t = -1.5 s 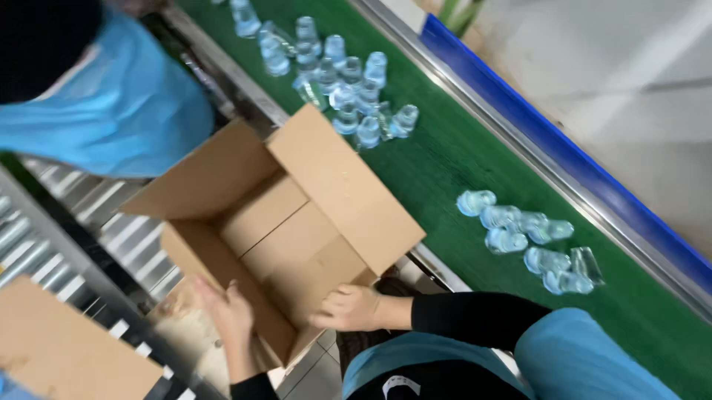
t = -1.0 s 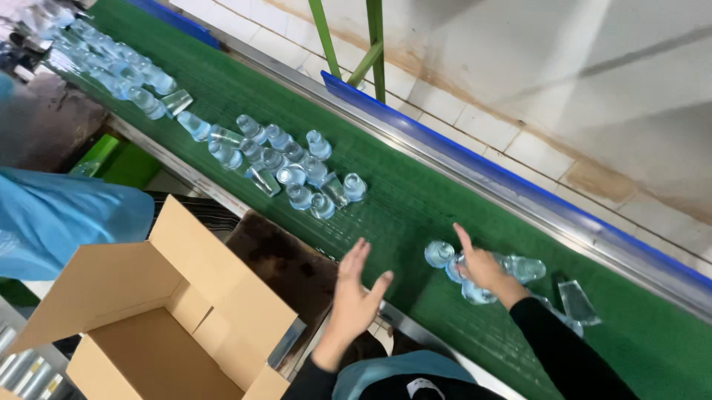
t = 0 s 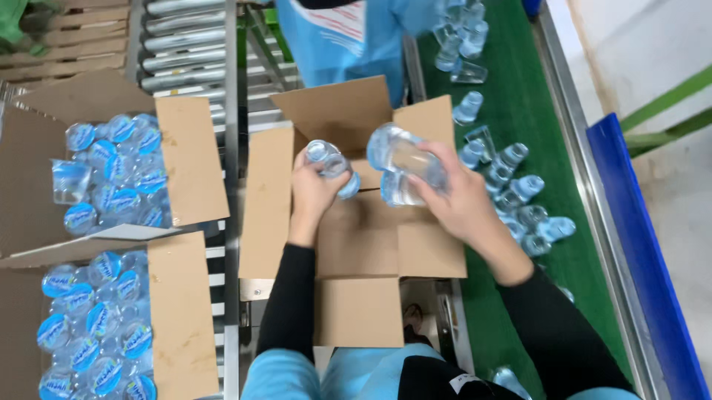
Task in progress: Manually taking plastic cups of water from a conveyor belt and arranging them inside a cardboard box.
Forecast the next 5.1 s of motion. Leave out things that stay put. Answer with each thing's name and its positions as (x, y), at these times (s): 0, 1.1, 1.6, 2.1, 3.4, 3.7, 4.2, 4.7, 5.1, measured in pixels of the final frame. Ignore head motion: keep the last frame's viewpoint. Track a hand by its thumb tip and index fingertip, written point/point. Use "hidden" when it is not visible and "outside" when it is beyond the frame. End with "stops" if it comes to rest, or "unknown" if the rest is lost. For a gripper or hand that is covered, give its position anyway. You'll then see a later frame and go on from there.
bunch of water cups: (332, 167) (354, 173) (354, 173) (354, 173) (354, 173) (354, 173) (354, 173) (354, 173) hidden
bunch of water cups: (403, 164) (393, 207) (393, 207) (393, 207) (393, 207) (393, 207) hidden hidden hidden
bunch of water cups: hidden (551, 303) (444, 249) (359, 208) (352, 206) (352, 206) (352, 206) (352, 206) hidden
bunch of water cups: hidden (571, 323) (517, 251) (392, 230) (389, 242) (389, 242) (389, 242) hidden hidden
bunch of water cups: hidden hidden hidden hidden (405, 147) (381, 149) (445, 169) (445, 169) hidden
bunch of water cups: hidden hidden hidden hidden hidden hidden (518, 289) (554, 308) (357, 151)
bunch of water cups: hidden hidden hidden hidden hidden hidden (522, 360) (550, 329) (509, 268)
left hand: (356, 179)/(338, 163) (532, 336)/(533, 310) (431, 285)/(423, 252) (375, 227)/(355, 210) (362, 275)/(344, 242) (371, 284)/(363, 271) (534, 298)/(497, 295) (555, 332)/(544, 311) (386, 184)/(362, 161)
right hand: (419, 192)/(427, 158) (564, 321)/(593, 318) (520, 269)/(552, 249) (371, 263)/(374, 240) (408, 169)/(409, 143) (383, 178)/(374, 151) (524, 354)/(526, 344) (593, 343)/(556, 317) (485, 315)/(514, 265)

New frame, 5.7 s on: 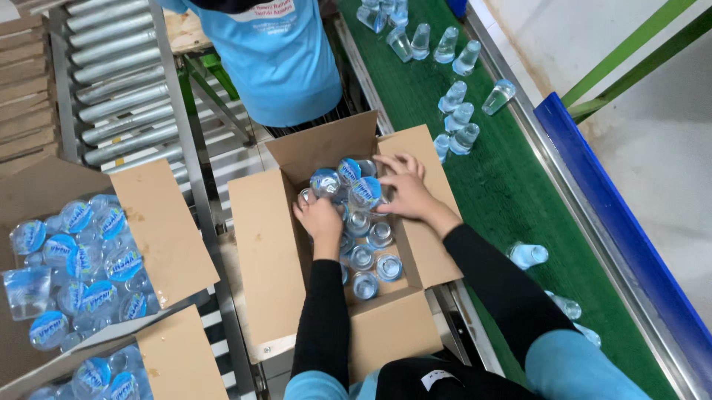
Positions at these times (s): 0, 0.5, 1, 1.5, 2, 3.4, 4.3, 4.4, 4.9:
bunch of water cups: (324, 187) (343, 180) (330, 172) (331, 194) (332, 187) hidden hidden hidden hidden
bunch of water cups: (367, 189) (383, 191) (432, 183) (372, 183) hidden hidden hidden hidden hidden
bunch of water cups: hidden hidden (485, 173) (485, 173) (551, 241) (326, 265) hidden hidden hidden
bunch of water cups: hidden hidden hidden hidden (530, 321) (349, 215) hidden hidden hidden
bunch of water cups: hidden hidden hidden hidden hidden hidden (496, 272) (510, 270) (438, 254)
bunch of water cups: hidden hidden hidden hidden hidden hidden (562, 398) (549, 381) (515, 308)
left hand: (342, 210)/(333, 198) (368, 194)/(362, 156) (336, 192)/(319, 172) (363, 217)/(355, 213) (512, 214)/(512, 238) (374, 302)/(345, 282) (505, 266)/(487, 266) (509, 257)/(509, 270) (458, 300)/(450, 248)
right hand: (370, 219)/(370, 189) (374, 213)/(404, 170) (413, 200)/(431, 185) (464, 221)/(474, 205) (520, 339)/(537, 330) (359, 226)/(348, 212) outside (537, 399)/(552, 385) (527, 346)/(524, 308)

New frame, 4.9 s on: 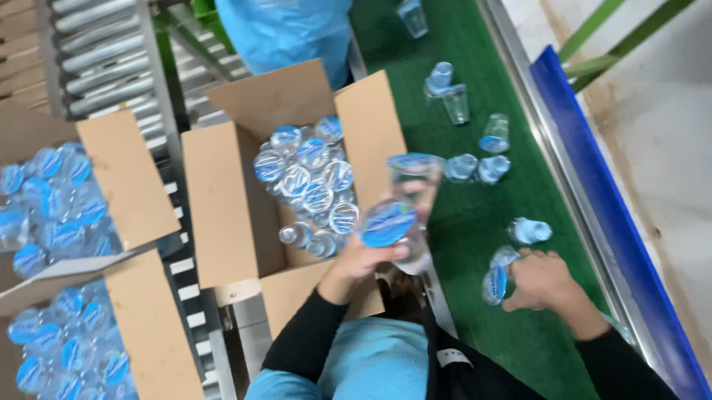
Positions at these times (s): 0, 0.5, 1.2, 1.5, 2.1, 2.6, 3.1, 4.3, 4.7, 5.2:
bunch of water cups: (400, 211) (229, 273) (317, 174) hidden hidden hidden hidden hidden hidden hidden
bunch of water cups: (501, 278) (308, 247) (365, 228) hidden hidden hidden hidden hidden hidden hidden
bunch of water cups: hidden hidden hidden (530, 181) (519, 238) (540, 257) (309, 165) (311, 186) stops
bunch of water cups: hidden hidden hidden hidden (563, 387) (529, 325) (338, 150) (350, 163) stops
bunch of water cups: hidden hidden hidden hidden hidden hidden hidden (471, 193) (397, 226) (322, 230)
bunch of water cups: hidden hidden hidden hidden hidden hidden hidden (532, 289) (520, 239) (367, 212)
left hand: (414, 259)/(416, 207) (222, 328)/(252, 277) (332, 198)/(327, 182) (361, 174)/(353, 158) (530, 260)/(537, 245) (553, 288)/(556, 259) (343, 186)/(315, 157) (486, 210)/(480, 191) (414, 252)/(403, 228) (347, 259)/(325, 229)
right hand: (507, 316)/(510, 279) (302, 285)/(285, 226) (346, 276)/(366, 259) (491, 236)/(506, 227) (568, 371)/(579, 383) (529, 326)/(540, 313) (344, 157)/(337, 131) (535, 280)/(548, 278) (516, 245)/(536, 234) (366, 241)/(355, 209)

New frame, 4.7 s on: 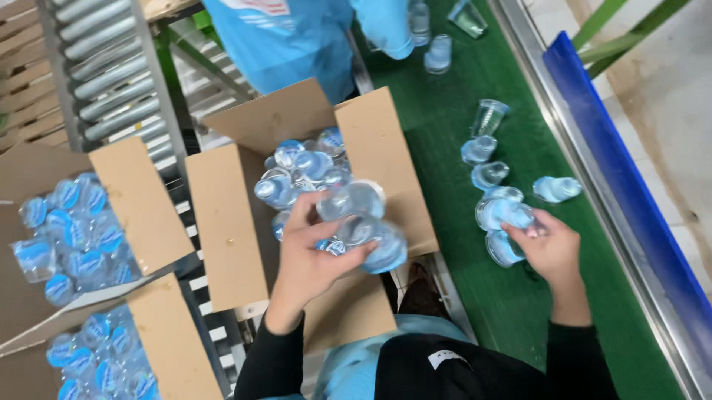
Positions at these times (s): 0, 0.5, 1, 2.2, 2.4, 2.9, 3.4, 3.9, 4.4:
bunch of water cups: (362, 226) (307, 232) (284, 233) hidden hidden hidden hidden hidden hidden
bunch of water cups: (506, 226) (349, 210) (331, 224) hidden hidden hidden hidden hidden hidden
bunch of water cups: (484, 163) (484, 163) (528, 228) (220, 343) (216, 321) (318, 266) hidden hidden hidden
bunch of water cups: hidden (512, 245) (578, 296) (263, 285) (338, 254) (375, 231) hidden hidden hidden
bunch of water cups: hidden hidden hidden hidden hidden hidden (519, 246) (541, 231) (295, 160)
bunch of water cups: hidden hidden hidden hidden hidden hidden (557, 302) (572, 267) (381, 151)
left hand: (378, 250)/(363, 228) (332, 258)/(308, 231) (523, 278)/(514, 234) (236, 357)/(250, 326) (252, 333)/(235, 295) (395, 301)/(391, 284) (513, 237)/(518, 249) (551, 236)/(538, 234) (329, 179)/(294, 171)
right hand: (500, 233)/(520, 220) (348, 240)/(334, 209) (580, 289)/(624, 293) (285, 279)/(272, 239) (347, 278)/(337, 238) (500, 228)/(527, 218) (539, 316)/(565, 306) (554, 293)/(573, 278) (366, 207)/(376, 151)

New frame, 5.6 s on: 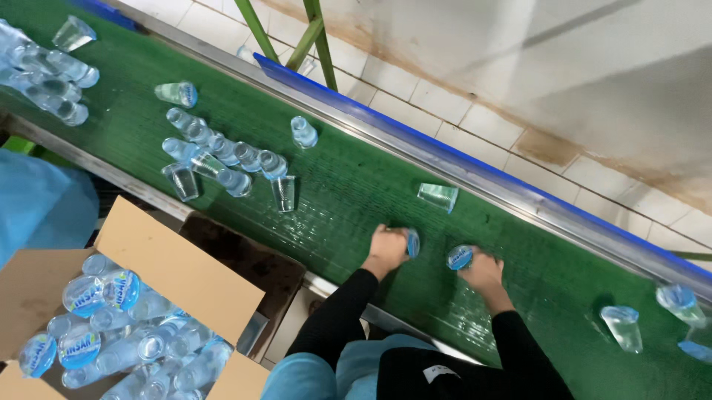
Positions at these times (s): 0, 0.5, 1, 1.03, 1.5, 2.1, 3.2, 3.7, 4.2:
bunch of water cups: (405, 243) (312, 224) outside outside outside outside hidden hidden hidden
bunch of water cups: (463, 258) (461, 218) (178, 314) (154, 326) (126, 373) (126, 373) hidden hidden hidden
bunch of water cups: hidden hidden hidden hidden hidden (326, 260) outside stops
bunch of water cups: hidden hidden hidden hidden hidden (390, 254) (187, 396) (189, 385) (189, 385)
left hand: (408, 247)/(404, 238) (342, 247)/(316, 231) outside outside outside/(164, 396) (330, 255)/(320, 258) outside outside outside
right hand: (451, 276)/(465, 257) (463, 203)/(473, 215) (232, 327)/(186, 302) (203, 332)/(159, 308) (235, 283)/(234, 253) (393, 293)/(402, 264) (271, 389)/(217, 378) (206, 353)/(186, 310) (160, 372)/(145, 324)

